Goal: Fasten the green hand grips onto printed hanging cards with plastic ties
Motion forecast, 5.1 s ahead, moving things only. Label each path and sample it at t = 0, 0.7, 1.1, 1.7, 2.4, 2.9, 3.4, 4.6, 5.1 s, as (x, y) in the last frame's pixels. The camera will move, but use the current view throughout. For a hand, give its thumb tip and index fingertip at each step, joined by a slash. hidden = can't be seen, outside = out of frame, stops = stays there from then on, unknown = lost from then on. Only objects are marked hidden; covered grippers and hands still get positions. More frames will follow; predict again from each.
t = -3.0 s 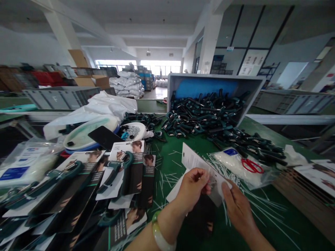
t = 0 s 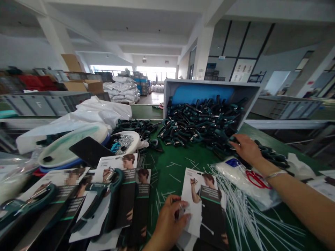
printed hanging card: (204, 209) (206, 216) (205, 221) stops
green hand grip: (234, 142) (206, 196) (203, 205) (202, 204) (203, 204) (203, 204) (203, 203) stops
white plastic cable tie: (182, 208) (183, 216) hidden hidden hidden hidden hidden hidden hidden
left hand: (188, 215)/(189, 206) (188, 222)/(188, 211) (182, 229)/(190, 204) (207, 242)/(209, 232) (201, 231)/(204, 227) (197, 220)/(201, 215) (208, 191)/(207, 188) (202, 199)/(209, 201) (211, 205)/(210, 199)
right hand: (231, 142)/(232, 138) (221, 206)/(210, 199) (222, 222)/(210, 208) (207, 206)/(204, 207) (212, 221)/(203, 199) (211, 219)/(203, 203) (206, 209)/(202, 209) (205, 204)/(206, 210) (209, 207)/(207, 206)

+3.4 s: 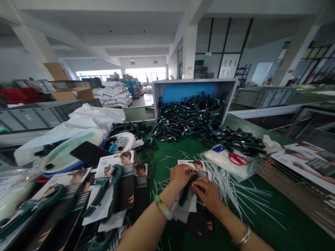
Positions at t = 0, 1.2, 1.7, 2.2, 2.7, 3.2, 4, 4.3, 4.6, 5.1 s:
white plastic cable tie: hidden hidden hidden hidden hidden hidden hidden (179, 198) (181, 197) (184, 192)
left hand: (195, 173)/(195, 171) (191, 180)/(196, 180) (197, 182)/(196, 178) (193, 178)/(194, 179) (188, 186)/(188, 178) (190, 180)/(187, 177) (175, 196)/(172, 191) (177, 195)/(178, 194) (177, 194)/(180, 193) (181, 194)/(185, 193)
right hand: (194, 186)/(191, 187) (193, 182)/(194, 188) (196, 185)/(195, 185) (195, 181)/(192, 182) (193, 178)/(190, 180) (195, 188)/(193, 191) (202, 205)/(194, 203) (200, 205)/(193, 202) (195, 197)/(190, 199) (187, 193)/(184, 186)

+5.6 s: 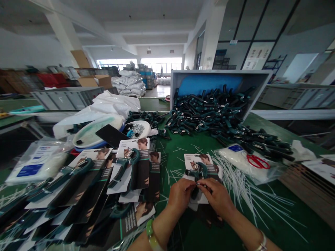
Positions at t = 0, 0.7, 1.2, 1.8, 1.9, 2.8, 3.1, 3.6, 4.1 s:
printed hanging card: (202, 183) (202, 183) (202, 183) (203, 184) (202, 183) (207, 186) (208, 191) stops
green hand grip: (199, 175) (200, 174) (201, 175) (201, 172) (200, 171) (205, 177) stops
red-handled scissors: (255, 161) (255, 161) (255, 161) (255, 161) (255, 161) (255, 161) (255, 161) (252, 158) (248, 188)
white plastic cable tie: (196, 183) (198, 182) (198, 186) (198, 180) (199, 179) (197, 192) hidden hidden hidden
left hand: (193, 185)/(197, 185) (196, 188)/(199, 183) (199, 192)/(201, 186) (195, 182)/(197, 180) (195, 182)/(197, 181) (196, 184)/(191, 180) (195, 183)/(192, 181) (196, 187)/(192, 183) (204, 185)/(203, 185)
right hand: (200, 185)/(197, 184) (199, 190)/(199, 187) (202, 184)/(199, 187) (201, 178)/(199, 181) (203, 178)/(202, 180) (200, 196)/(198, 200) (204, 194)/(202, 199) (253, 157)/(254, 157) (243, 188)/(234, 176)

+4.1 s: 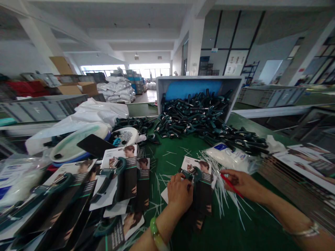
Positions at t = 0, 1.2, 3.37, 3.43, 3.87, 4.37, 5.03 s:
printed hanging card: (196, 190) (195, 193) hidden hidden (87, 175) stops
green hand grip: (193, 179) (194, 182) hidden hidden (85, 169) stops
red-handled scissors: (230, 183) (211, 192) (221, 149) (224, 152) stops
printed hanging card: hidden hidden (190, 196) (190, 196) (193, 194) (191, 190) (188, 181)
white plastic cable tie: hidden hidden hidden hidden hidden (208, 200) (199, 190)
left hand: (191, 186)/(191, 186) (181, 176)/(183, 179) unknown
right hand: (225, 184)/(219, 173) (211, 193)/(205, 188) (222, 156)/(220, 158) (220, 161)/(217, 163) (217, 159)/(215, 161) (213, 181)/(212, 184) (194, 171)/(196, 182)

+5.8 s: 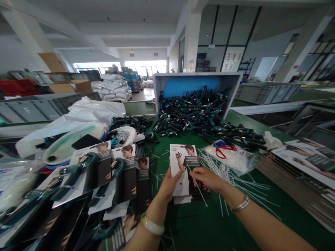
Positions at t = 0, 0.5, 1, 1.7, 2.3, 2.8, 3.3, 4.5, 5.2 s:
printed hanging card: (185, 169) (186, 167) (186, 165) (184, 169) (186, 170) (194, 174) (180, 170) (165, 168) (186, 170)
white plastic cable tie: (200, 190) (201, 187) (190, 169) (187, 169) (189, 170) (190, 164) (192, 156) (170, 165) hidden
left hand: (183, 170)/(180, 163) (183, 170)/(178, 160) (183, 169)/(178, 159) (184, 172)/(177, 160) (185, 174)/(182, 165) (184, 178)/(185, 169) (173, 172)/(177, 170) (169, 170)/(168, 166) (177, 172)/(178, 165)
right hand: (188, 172)/(194, 179) (188, 173)/(194, 181) (196, 172)/(196, 175) (195, 174)/(191, 173) (195, 176)/(194, 178) (198, 165)/(195, 168) (184, 162)/(180, 166) (177, 169)/(172, 168) unknown

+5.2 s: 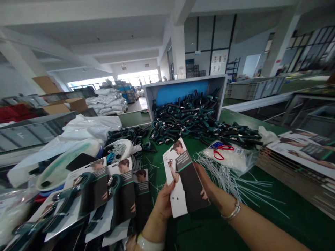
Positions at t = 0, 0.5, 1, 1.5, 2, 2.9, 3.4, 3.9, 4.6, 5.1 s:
printed hanging card: (185, 178) (186, 176) (187, 175) (183, 178) (183, 180) (179, 174) (185, 174) (186, 179) (187, 169) (183, 171)
white plastic cable tie: hidden hidden hidden hidden (209, 171) (197, 177) (193, 179) (184, 169) (195, 181) (194, 179)
left hand: (175, 182)/(176, 174) (180, 181)/(178, 170) (181, 182)/(178, 170) (180, 183)/(174, 172) (181, 185)/(176, 172) (184, 182)/(179, 172) (189, 192)/(188, 179) (188, 190)/(186, 191) (192, 177)/(193, 180) (193, 179)/(193, 182)

